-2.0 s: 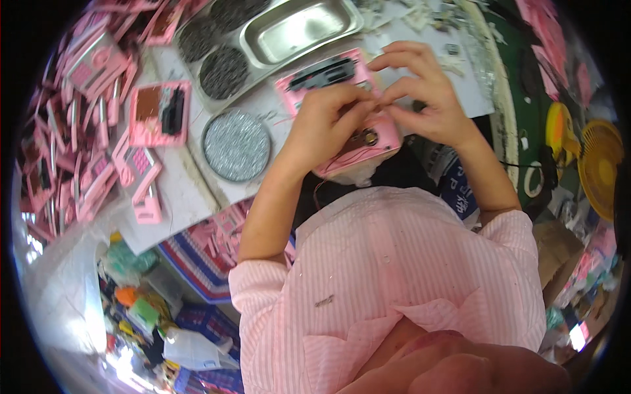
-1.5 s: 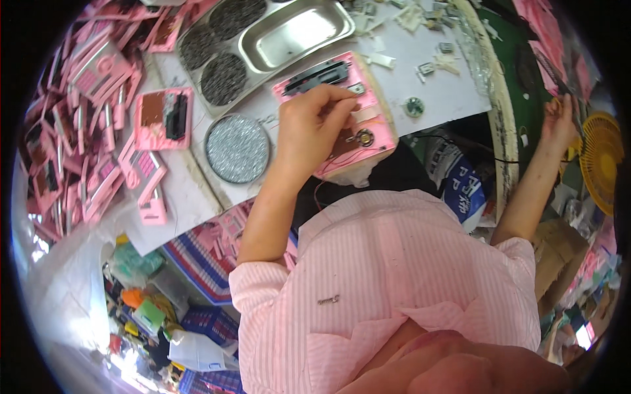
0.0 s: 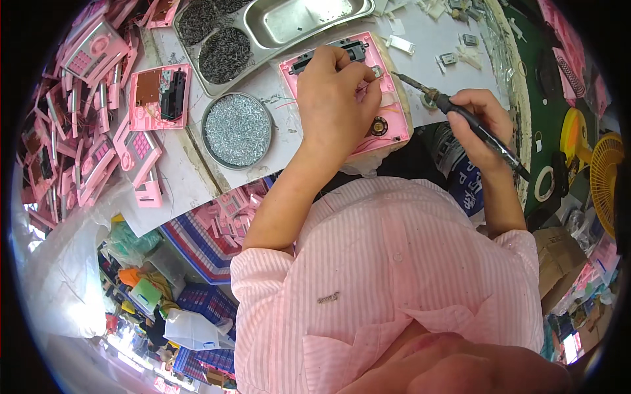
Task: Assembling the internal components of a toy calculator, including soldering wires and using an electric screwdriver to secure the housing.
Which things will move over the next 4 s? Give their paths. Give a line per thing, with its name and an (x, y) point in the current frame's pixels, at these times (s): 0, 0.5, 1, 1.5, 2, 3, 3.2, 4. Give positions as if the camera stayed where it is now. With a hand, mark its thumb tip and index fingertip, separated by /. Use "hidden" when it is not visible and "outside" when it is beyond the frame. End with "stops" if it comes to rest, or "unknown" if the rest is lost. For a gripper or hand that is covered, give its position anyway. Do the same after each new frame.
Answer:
black soldering iron: (471, 122) (464, 122) (464, 120) (464, 122) (464, 122) (455, 133) (468, 123) (472, 123)
right hand: (449, 111)/(454, 95) (441, 114)/(445, 98) (441, 114)/(445, 98) (442, 115)/(445, 98) (440, 116)/(444, 100) (432, 123)/(435, 109) (442, 117)/(447, 100) (448, 118)/(451, 99)

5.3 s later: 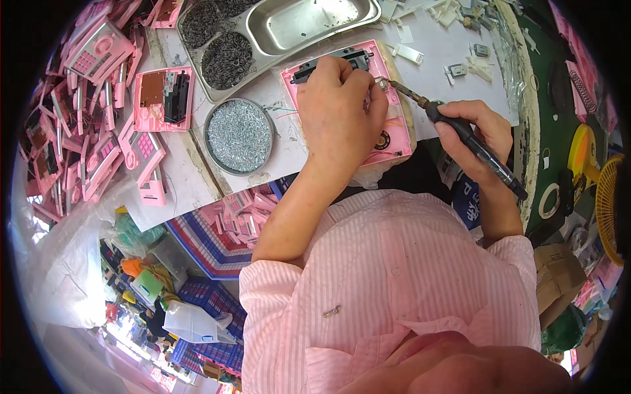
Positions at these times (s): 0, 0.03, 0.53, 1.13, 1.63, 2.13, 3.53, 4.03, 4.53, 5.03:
black soldering iron: (465, 134) (465, 134) (465, 133) (468, 132) (476, 135) (472, 141) (476, 138) (480, 136) stops
right hand: (437, 126)/(442, 108) (437, 126)/(442, 108) (437, 124)/(444, 108) (440, 123)/(448, 106) (450, 124)/(456, 106) (446, 133)/(453, 116) (452, 134)/(461, 117) (457, 130)/(466, 113) stops

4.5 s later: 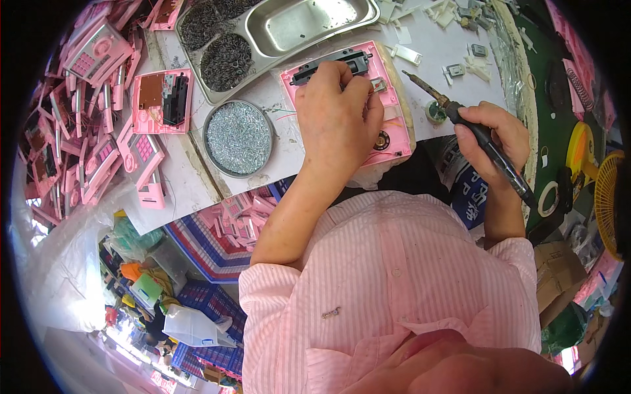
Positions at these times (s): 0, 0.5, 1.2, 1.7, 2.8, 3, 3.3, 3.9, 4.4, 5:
black soldering iron: (479, 134) (479, 134) (477, 136) (472, 102) (445, 106) (447, 118) (434, 117) (432, 115) (441, 109) (431, 109)
left hand: (374, 100)/(366, 94) (373, 103)/(367, 92) (367, 98)/(349, 80) (319, 102)/(313, 100) (346, 94)/(335, 97) (343, 93)/(332, 97) (342, 93)/(331, 96) (341, 91)/(331, 96) (339, 88)/(330, 91) (339, 89)/(329, 90)
right hand: (455, 128)/(464, 112) (455, 129)/(464, 113) (455, 128)/(461, 112) (457, 108)/(465, 82) (422, 110)/(426, 82) (430, 121)/(427, 96) (415, 120)/(407, 100) (413, 118)/(404, 102) (424, 114)/(415, 92) (410, 112)/(399, 95)

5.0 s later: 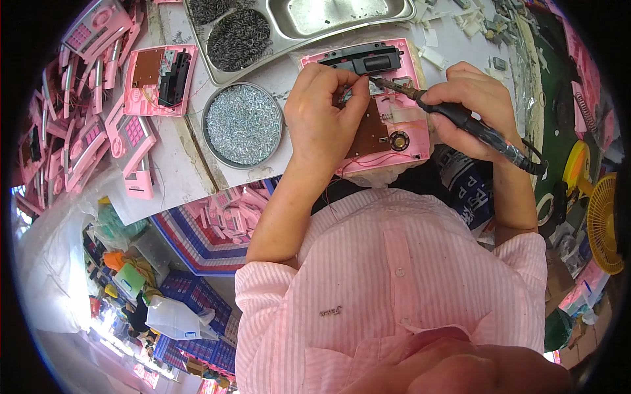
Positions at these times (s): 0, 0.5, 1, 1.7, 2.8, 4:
black soldering iron: (459, 117) (459, 114) (463, 112) (493, 136) (519, 143) (476, 179)
left hand: (363, 83)/(352, 82) (361, 83)/(353, 83) (361, 82)/(354, 83) (359, 81)/(352, 82) (406, 127)/(404, 118) (390, 131)/(388, 126)
right hand: (437, 116)/(431, 98) (437, 113)/(432, 95) (438, 112)/(434, 92) (477, 136)/(481, 116) (503, 138)/(513, 117) (461, 175)/(462, 163)

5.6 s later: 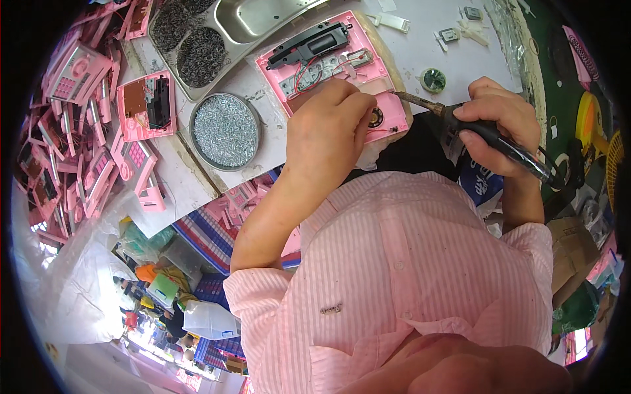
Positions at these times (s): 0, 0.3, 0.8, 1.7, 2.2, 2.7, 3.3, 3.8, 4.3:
black soldering iron: (481, 132) (473, 139) (468, 139) (480, 139) hidden hidden hidden hidden hidden
left hand: (367, 113)/(370, 104) (367, 114)/(375, 104) (367, 114)/(377, 104) (365, 115)/(371, 104) (371, 111)/(380, 101) (361, 133)/(365, 114) (337, 78)/(341, 62) (338, 84)/(355, 66) (351, 97)/(358, 73)
right hand: (463, 134)/(461, 111) (454, 142)/(450, 123) (449, 143)/(445, 127) (466, 141)/(462, 118) unknown

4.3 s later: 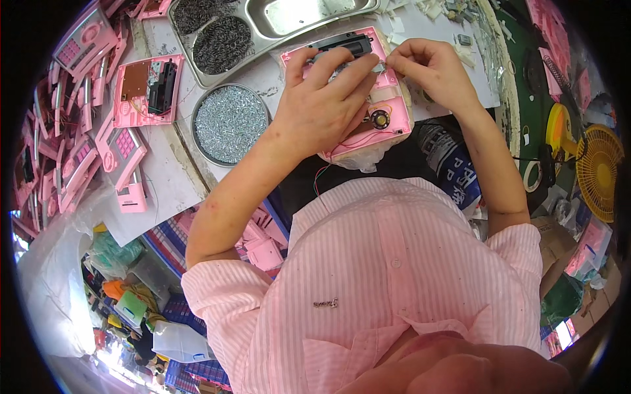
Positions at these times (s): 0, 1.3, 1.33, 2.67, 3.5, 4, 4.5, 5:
open pink calculator housing with components: (349, 95) (349, 95) (348, 95) (360, 90) (351, 111) hidden hidden hidden
pink plastic back cover: hidden hidden hidden hidden (349, 86) (343, 93) (335, 94) (335, 94)
left hand: (360, 102)/(371, 80) (328, 76)/(326, 64) (327, 76)/(325, 65) (363, 134)/(375, 52) (344, 116)/(293, 66) (304, 136)/(280, 109) (244, 113)/(235, 120) (338, 125)/(332, 119)

